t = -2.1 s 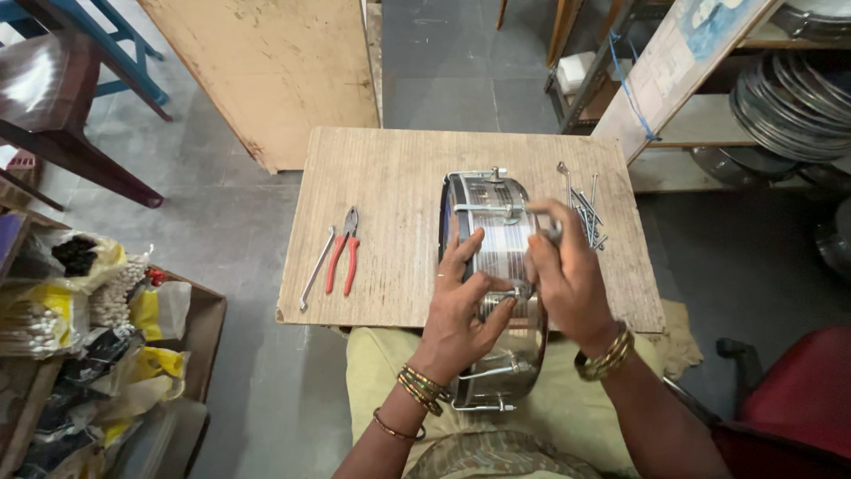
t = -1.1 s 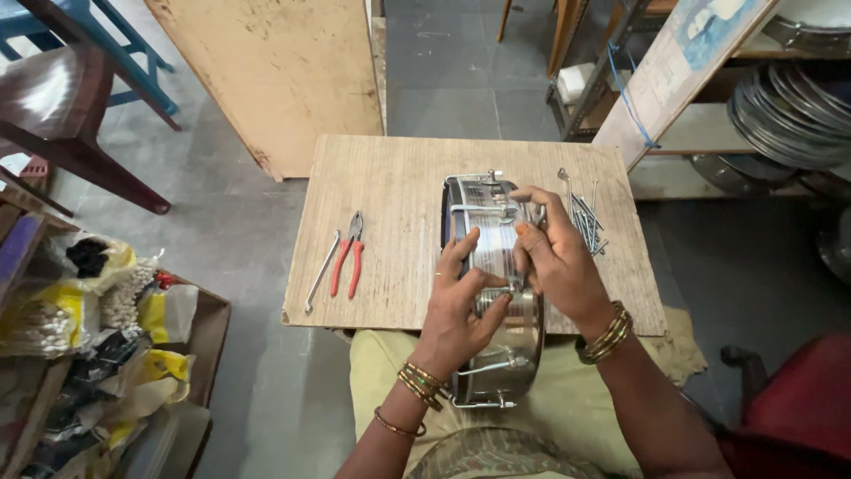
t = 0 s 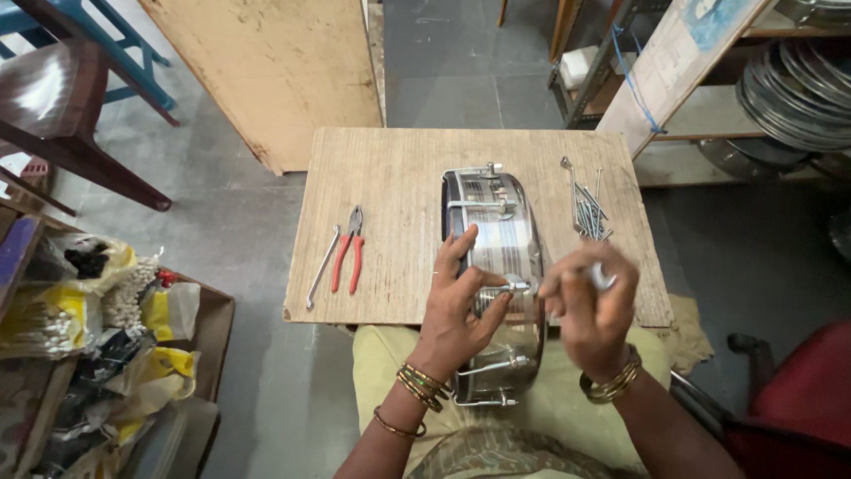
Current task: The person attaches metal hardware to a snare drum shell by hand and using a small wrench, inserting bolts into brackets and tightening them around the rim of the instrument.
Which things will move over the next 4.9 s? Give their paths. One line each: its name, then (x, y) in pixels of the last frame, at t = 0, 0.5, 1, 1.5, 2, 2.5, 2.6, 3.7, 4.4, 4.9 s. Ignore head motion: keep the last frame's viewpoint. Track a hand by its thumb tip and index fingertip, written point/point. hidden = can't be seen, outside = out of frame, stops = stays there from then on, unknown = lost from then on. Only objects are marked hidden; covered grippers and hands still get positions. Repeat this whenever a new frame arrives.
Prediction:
chrome snare drum: (495, 283) (496, 286) (496, 282) (497, 290) (497, 283) (499, 290) (502, 292) (486, 310) (482, 300) (490, 260)
small open-ended steel wrench: (577, 279) (546, 243) (551, 300) (548, 248) (553, 267) (548, 243) (551, 243) (559, 314) hidden hidden
left hand: (506, 298)/(498, 283) (509, 300)/(502, 285) (511, 301)/(505, 284) (510, 300)/(501, 287) (511, 298)/(502, 283) (512, 303)/(499, 284) (502, 280)/(487, 257) (461, 279)/(428, 233) (451, 284)/(414, 240) (457, 290)/(420, 238)
right hand: (567, 273)/(578, 247) (538, 225)/(533, 198) (541, 291)/(537, 274) (542, 232)/(539, 202) (545, 253)/(554, 227) (539, 226)/(536, 197) (540, 227)/(536, 198) (552, 297)/(549, 314) (483, 282)/(479, 290) (509, 277)/(506, 278)

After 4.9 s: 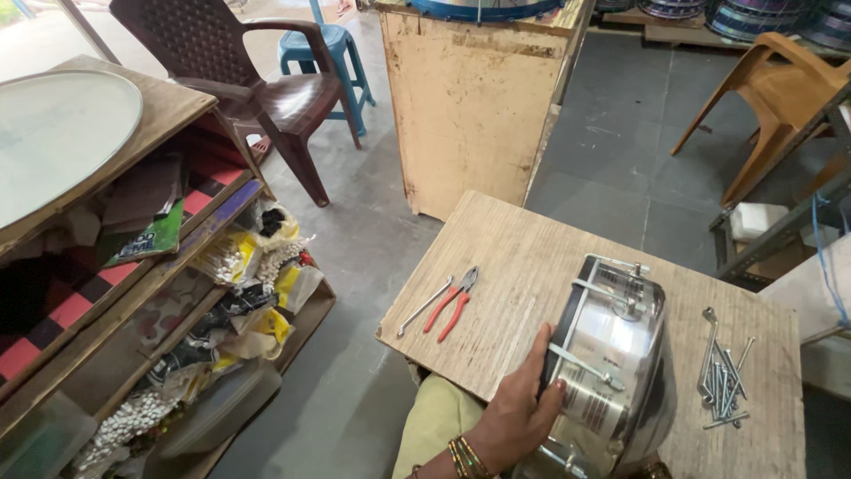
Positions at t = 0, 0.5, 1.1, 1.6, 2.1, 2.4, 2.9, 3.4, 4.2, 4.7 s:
chrome snare drum: (605, 373) (612, 373) (623, 378) (616, 374) stops
small open-ended steel wrench: hidden (684, 426) (761, 449) (696, 412) (725, 372) (679, 385) (696, 412) (686, 345) (690, 344) (686, 367)
left hand: (560, 385)/(541, 321) (583, 372)/(571, 318) (599, 377)/(582, 339) (595, 380)/(598, 349) (590, 378)/(596, 344) stops
right hand: (607, 404)/(602, 402) (682, 410)/(694, 399) (781, 450)/(824, 434) (689, 395)/(706, 385) (737, 361)/(759, 342) (663, 376)/(675, 367) (685, 396)/(685, 389) (692, 324)/(714, 294) (695, 321)/(718, 291) (678, 361)/(714, 338)

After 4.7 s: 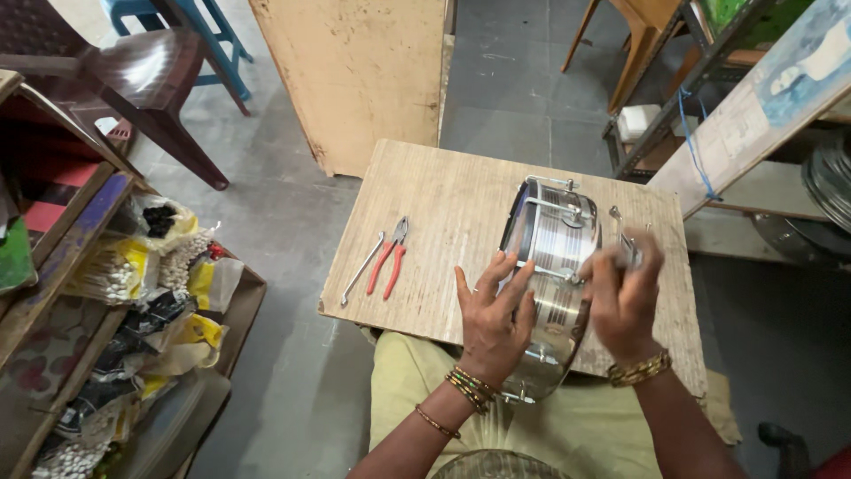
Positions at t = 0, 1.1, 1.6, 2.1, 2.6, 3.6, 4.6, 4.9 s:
small open-ended steel wrench: (605, 262) (628, 255) (594, 239) (609, 252) (621, 277) (616, 263) (610, 253) (607, 239)
right hand: (598, 258)/(622, 230) (626, 247)/(651, 216) (590, 218)/(590, 187) (603, 248)/(626, 215) (611, 267)/(624, 254) (611, 255)/(633, 220) (600, 249)/(621, 215) (607, 224)/(622, 189)

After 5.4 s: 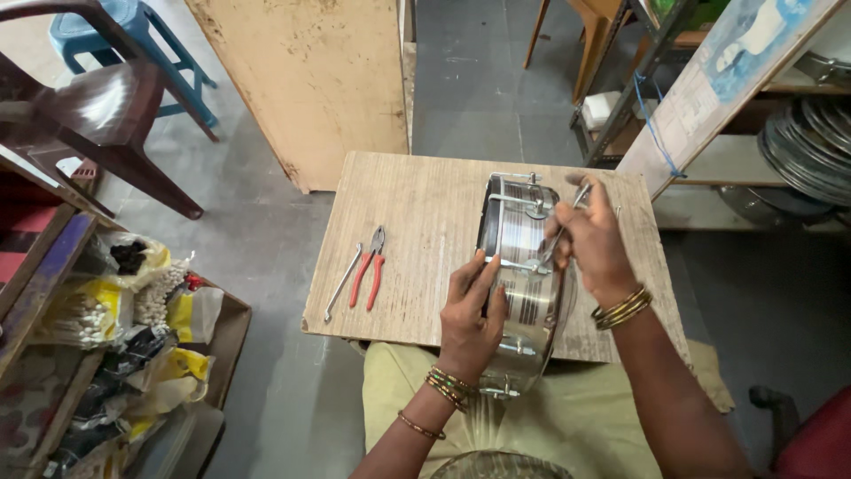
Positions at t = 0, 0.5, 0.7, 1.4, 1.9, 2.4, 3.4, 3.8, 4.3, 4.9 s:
chrome snare drum: (519, 282) (518, 278) (517, 280) (516, 281) (516, 278) (517, 278) (515, 304) (515, 296) (515, 295) (508, 322)
small open-ended steel wrench: (564, 226) (570, 251) (556, 226) (553, 226) (559, 231) (565, 249) (592, 320) (575, 367) hidden hidden
left hand: (499, 288)/(496, 257) (500, 289)/(496, 256) (498, 287)/(495, 254) (499, 287)/(496, 255) (498, 288)/(494, 256) (498, 287)/(495, 255) (552, 177)/(534, 137) (540, 179)/(517, 176) (523, 196)/(513, 199) (489, 244)/(486, 212)
right hand: (560, 204)/(564, 181) (565, 247)/(580, 217) (552, 209)/(552, 180) (543, 208)/(538, 183) (555, 228)/(566, 191) (555, 240)/(574, 204) (603, 289)/(594, 280) (569, 309)/(549, 312) (540, 319)/(522, 323) (538, 312)/(524, 319)

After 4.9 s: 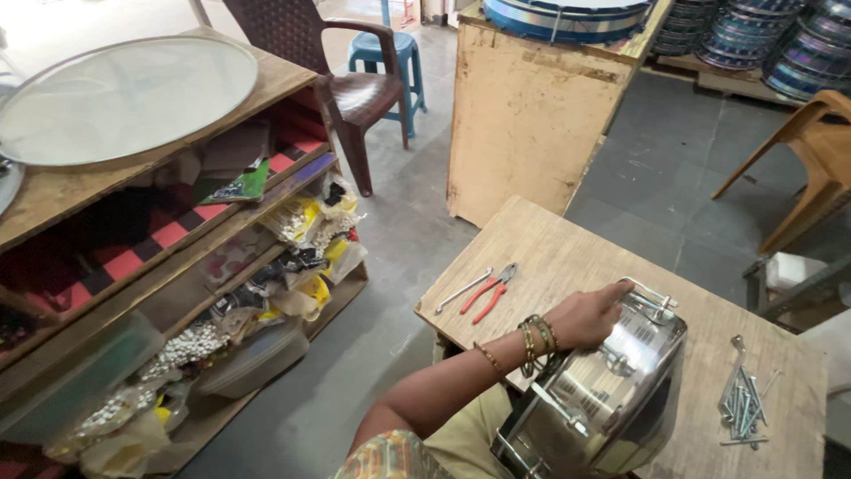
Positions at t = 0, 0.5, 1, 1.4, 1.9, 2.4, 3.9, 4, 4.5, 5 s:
chrome snare drum: (601, 389) (612, 353) (621, 362) (618, 350) (628, 345) stops
small open-ended steel wrench: hidden hidden hidden (739, 419) (708, 364) (697, 313) (717, 317) (701, 339) (702, 312) (690, 319)
left hand: (618, 310)/(627, 284) (598, 295)/(605, 256) (627, 302)/(635, 265) (629, 289)/(639, 258) stops
right hand: (629, 415)/(610, 414) (622, 401)/(607, 403) (650, 408)/(642, 413) (753, 405)/(770, 396) (708, 357)/(729, 354) (715, 290)/(721, 281) (721, 304)/(731, 294) (696, 329)/(713, 318) (714, 295)/(738, 271) (696, 299)/(724, 273)

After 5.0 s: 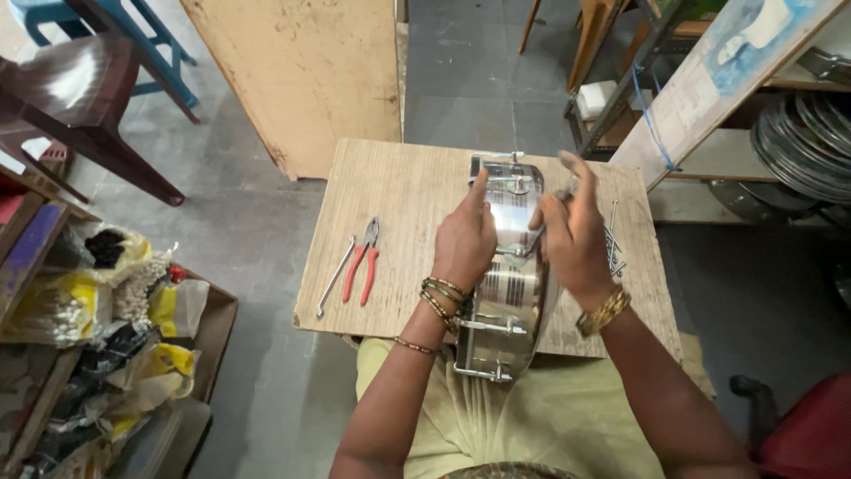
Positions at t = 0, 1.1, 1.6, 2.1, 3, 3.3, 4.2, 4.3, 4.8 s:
small open-ended steel wrench: (548, 222) (556, 259) (570, 233) (544, 217) (588, 231) (559, 254) (540, 255) (541, 256) (550, 255)
right hand: (546, 202)/(559, 163) (547, 250)/(572, 220) (560, 226)/(580, 190) (542, 193)/(552, 150) (580, 208)/(576, 208) (541, 252)/(556, 238) (522, 254)/(539, 230) (525, 253)/(540, 234) (533, 253)/(543, 240)

